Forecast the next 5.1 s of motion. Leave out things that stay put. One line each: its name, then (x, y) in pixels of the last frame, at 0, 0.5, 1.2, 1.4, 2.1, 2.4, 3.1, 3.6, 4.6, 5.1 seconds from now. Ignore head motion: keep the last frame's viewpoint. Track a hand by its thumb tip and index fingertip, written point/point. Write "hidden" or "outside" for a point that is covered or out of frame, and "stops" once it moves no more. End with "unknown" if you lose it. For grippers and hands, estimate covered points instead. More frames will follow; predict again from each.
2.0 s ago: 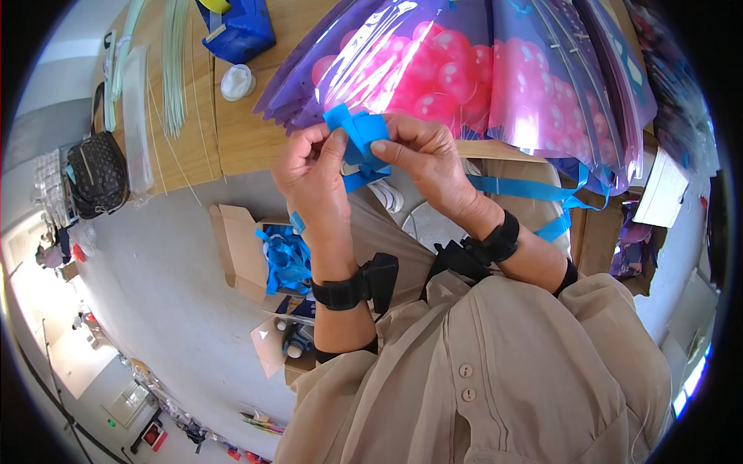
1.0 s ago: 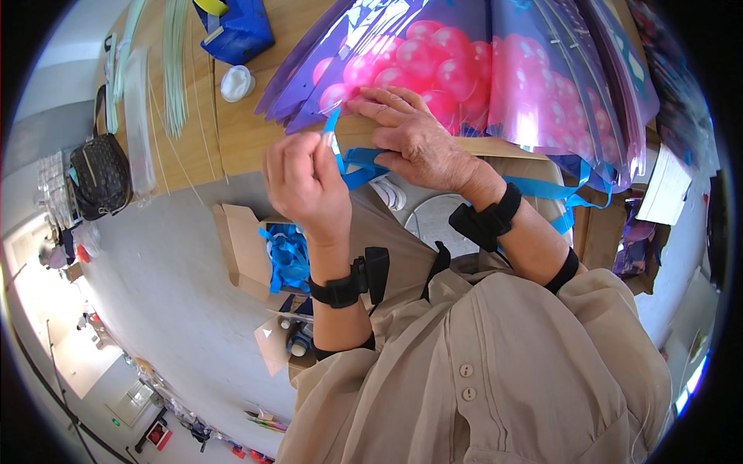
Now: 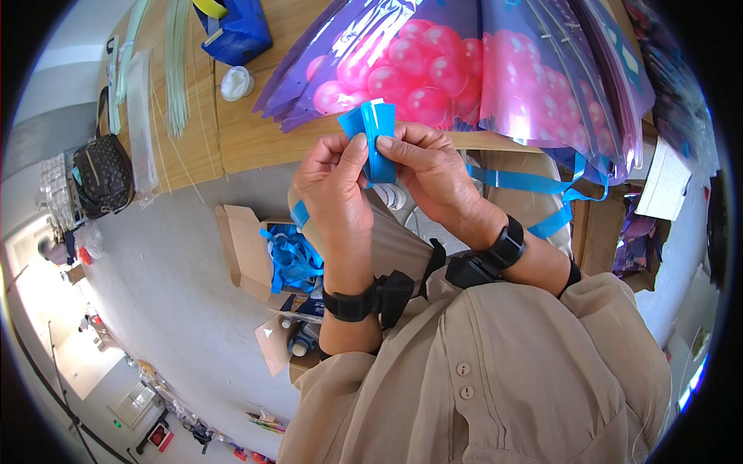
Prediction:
bunch of blue ribbons: (378, 137) (377, 137) (374, 136) (383, 143) (355, 149) (354, 150) (359, 156) (358, 161) stops
blue ribbon strip: hidden hidden hidden (355, 125) (316, 126) (320, 126) (326, 111) (325, 111) (330, 129) (329, 128)
left hand: (358, 136)/(357, 139) (359, 135)/(357, 137) (362, 136)/(361, 136) (351, 135)/(355, 137) (312, 120)/(313, 121) (314, 117)/(314, 121) (317, 119)/(317, 124) (319, 120)/(316, 128) (211, 34)/(210, 37) (204, 44)/(198, 50)
right hand: (383, 139)/(378, 144) (377, 145)/(383, 147) (376, 144)/(378, 137) (382, 142)/(383, 135) (374, 146)/(369, 137) (375, 145)/(370, 138) (377, 150)/(368, 142) (378, 157)/(359, 143) (380, 156)/(373, 151) (375, 156)/(371, 151)

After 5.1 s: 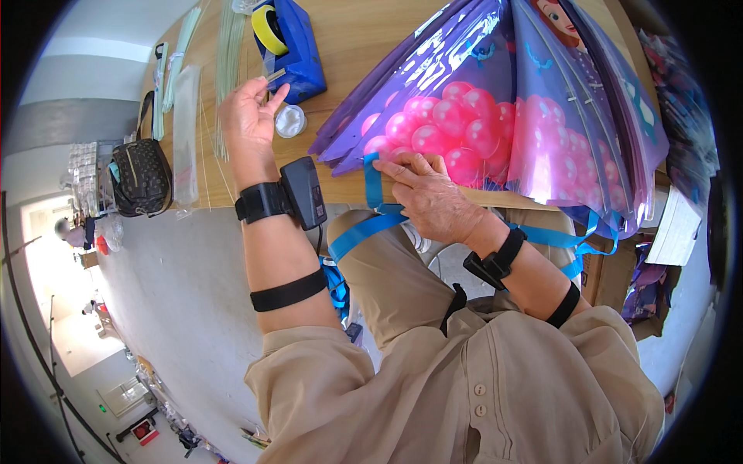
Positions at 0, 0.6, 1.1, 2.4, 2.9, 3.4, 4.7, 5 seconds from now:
bunch of blue ribbons: (391, 211) (390, 211) (390, 207) (390, 209) (403, 212) (390, 283) (418, 214) (412, 194)
blue ribbon strip: (373, 175) (372, 176) (372, 176) (372, 177) (372, 167) (485, 237) hidden hidden
purple princess kite sheet: (448, 118) (448, 118) (448, 118) (448, 118) (448, 118) (521, 145) (549, 138) (549, 138)
piece of clear tape: (272, 90) (324, 123) (371, 155) (373, 153) hidden hidden hidden hidden
left hand: (262, 77)/(256, 82) (279, 98)/(276, 98) (367, 153)/(362, 153) (368, 143)/(349, 149) (370, 175)/(357, 178) (551, 295)/(564, 280) (287, 154)/(288, 145) (287, 151)/(286, 136)
right hand: (411, 206)/(409, 200) (410, 207)/(405, 200) (412, 205)/(400, 192) (413, 206)/(396, 191) (421, 214)/(411, 203) (404, 284)/(405, 274) (410, 210)/(406, 212) (405, 195)/(395, 193)

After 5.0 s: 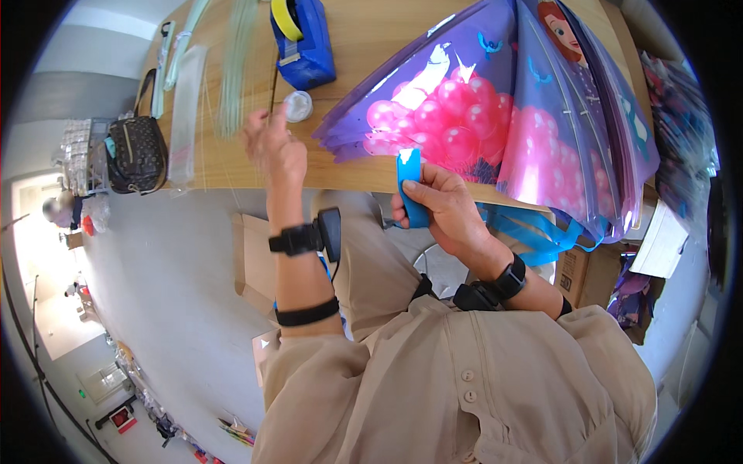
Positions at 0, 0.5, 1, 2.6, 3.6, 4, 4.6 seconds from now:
bunch of blue ribbons: (411, 186) (413, 172) (406, 162) (385, 173) stops
blue ribbon strip: hidden hidden (391, 152) (369, 133) (369, 135) (368, 151) (371, 150)
left hand: (289, 136)/(289, 122) (400, 185)/(401, 181) (398, 173)/(394, 175) (368, 145)/(362, 150) (370, 148)/(361, 153) (278, 80)/(274, 78) (275, 58)/(272, 61)
right hand: (404, 186)/(395, 183) (410, 172)/(412, 173) (407, 163)/(407, 169) (398, 182)/(390, 162) stops

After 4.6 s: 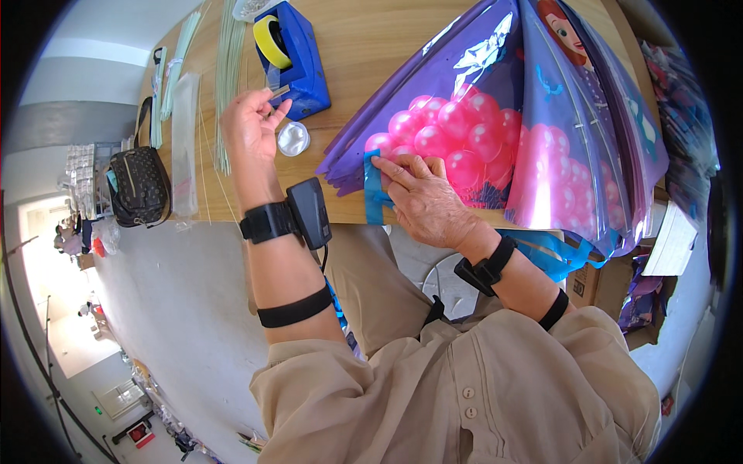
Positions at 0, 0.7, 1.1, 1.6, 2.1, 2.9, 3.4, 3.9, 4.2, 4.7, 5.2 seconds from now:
bunch of blue ribbons: (388, 201) (388, 202) (385, 202) (385, 201) (386, 202) (390, 278) (383, 244) (397, 188) (398, 190) (402, 191) (388, 190)
blue ribbon strip: (373, 177) (373, 178) (371, 179) (371, 180) (370, 179) (379, 178) (574, 251) hidden hidden hidden hidden
blue ribbon strip: hidden hidden hidden hidden hidden hidden hidden hidden hidden (377, 181) (366, 157)
purple princess kite sheet: (453, 123) (453, 123) (453, 123) (453, 123) (453, 123) (447, 129) (556, 155) (512, 155) stops
piece of clear tape: (276, 97) (312, 113) (370, 153) (371, 150) (371, 149) hidden hidden hidden hidden hidden hidden
left hand: (265, 88)/(262, 91) (311, 112)/(306, 118) (368, 154)/(366, 156) (365, 148)/(363, 154) (365, 147)/(347, 161) (386, 196)/(377, 201) (531, 306)/(535, 294) (393, 200)/(391, 191) (392, 192)/(391, 190) (376, 187)/(373, 185) (364, 158)/(357, 170)
right hand: (402, 208)/(393, 184) (403, 207)/(394, 186) (399, 208)/(389, 184) (401, 206)/(390, 184) (403, 208)/(390, 186) (410, 283)/(396, 272) (386, 259)/(388, 252) (399, 193)/(400, 197) (401, 193)/(402, 190) (405, 195)/(409, 196) (402, 196)/(403, 183)

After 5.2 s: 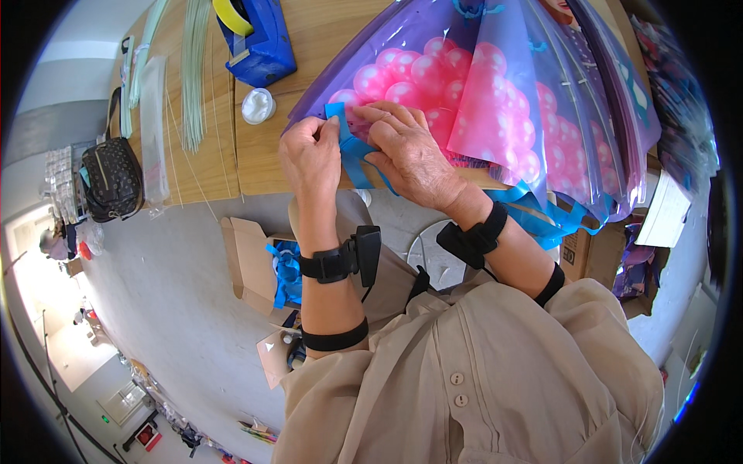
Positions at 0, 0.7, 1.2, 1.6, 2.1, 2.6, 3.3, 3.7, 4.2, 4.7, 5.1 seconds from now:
blue ribbon strip: (337, 119) (338, 119) (342, 133) (343, 137) stops
piece of clear tape: hidden hidden hidden hidden hidden hidden (247, 73) (317, 99) (340, 113) stops
left hand: (334, 120)/(327, 134) (336, 123)/(328, 138) (333, 118)/(325, 117) (332, 114)/(324, 119) (271, 90)/(267, 94) (235, 49)/(233, 53) (243, 69)/(234, 79) (307, 97)/(301, 98) (337, 106)/(332, 105) (337, 111)/(334, 107) (338, 104)/(317, 113)

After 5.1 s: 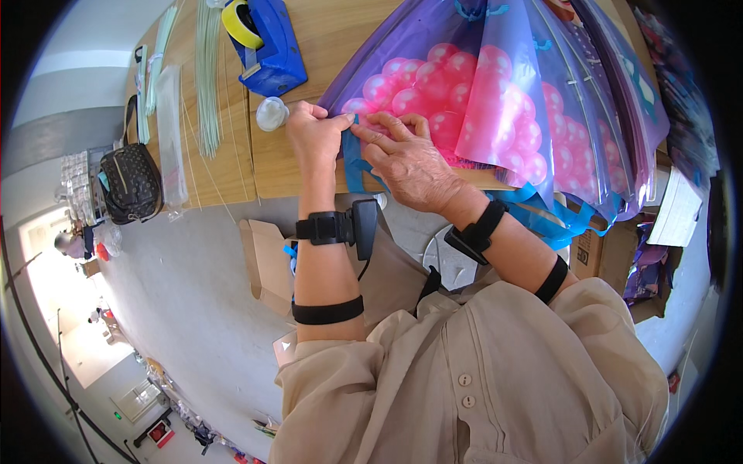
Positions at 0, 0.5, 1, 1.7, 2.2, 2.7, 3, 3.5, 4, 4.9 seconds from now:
bunch of blue ribbons: (366, 166) (376, 165) (379, 159) (385, 149) (392, 154) (381, 162) (376, 162) (380, 179) stops
blue ribbon strip: (351, 144) (351, 139) (372, 142) hidden hidden hidden hidden hidden hidden hidden
blue ribbon strip: hidden hidden hidden hidden (366, 144) (351, 135) (360, 133) (359, 127) (363, 133) (362, 152)
purple princess kite sheet: (414, 82) (414, 82) (425, 95) (502, 111) stops
left hand: (349, 109)/(329, 118) (332, 124)/(330, 146) (382, 163)/(378, 163) (371, 158)/(373, 161) (369, 155)/(367, 159) (346, 138)/(338, 145) (356, 134)/(349, 145) (353, 130)/(348, 146) (354, 129)/(343, 148) (239, 67)/(238, 70)
right hand: (382, 167)/(378, 154) (390, 176)/(383, 159) (386, 252)/(386, 238) (387, 155)/(385, 154) (394, 149)/(392, 152) (397, 168)/(401, 162) (390, 168)/(387, 149) (390, 172)/(388, 160) stops

